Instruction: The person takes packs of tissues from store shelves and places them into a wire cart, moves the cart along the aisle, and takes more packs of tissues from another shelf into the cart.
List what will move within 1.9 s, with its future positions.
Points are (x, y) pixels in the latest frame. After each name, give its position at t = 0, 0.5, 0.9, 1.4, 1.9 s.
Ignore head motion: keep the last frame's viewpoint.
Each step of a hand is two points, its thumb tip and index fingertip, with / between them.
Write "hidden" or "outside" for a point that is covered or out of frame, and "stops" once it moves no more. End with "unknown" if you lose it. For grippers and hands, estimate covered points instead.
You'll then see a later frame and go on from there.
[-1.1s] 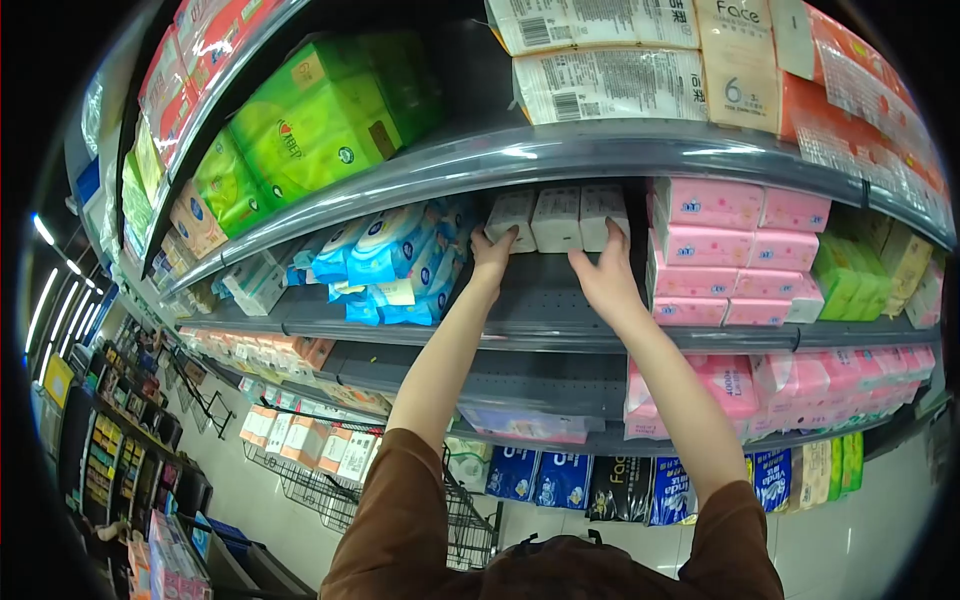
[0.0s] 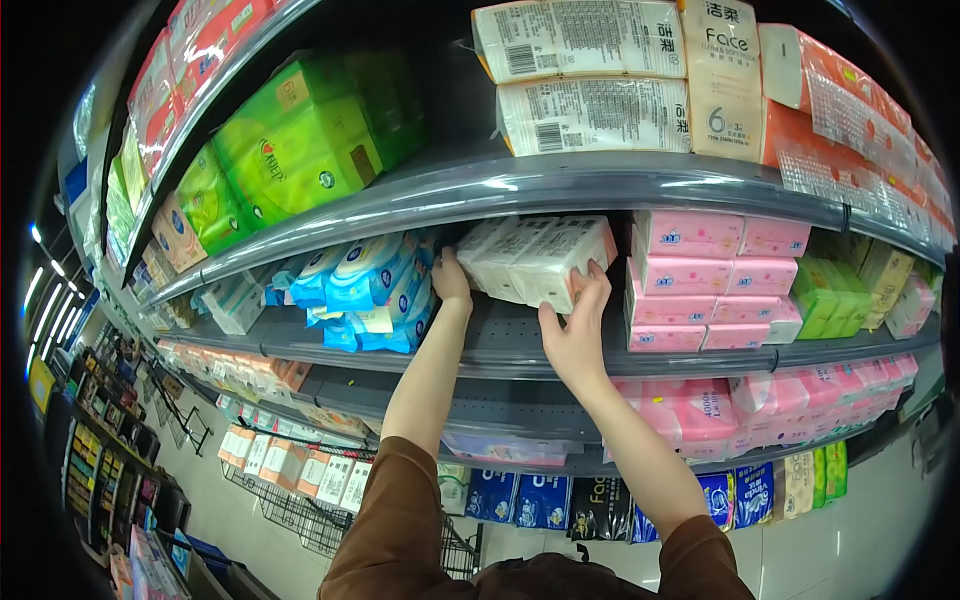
white tissue multipack: (534, 258) (525, 323) (446, 481) (323, 497) (330, 482)
left hand: (447, 247)/(457, 247) (414, 285)/(431, 283) (366, 455)/(374, 449) (281, 502)/(284, 501) (293, 479)/(289, 487)
right hand: (546, 304)/(576, 274) (526, 427)/(585, 388) (491, 565)/(528, 544) (365, 537)/(374, 518) (367, 522)/(371, 497)

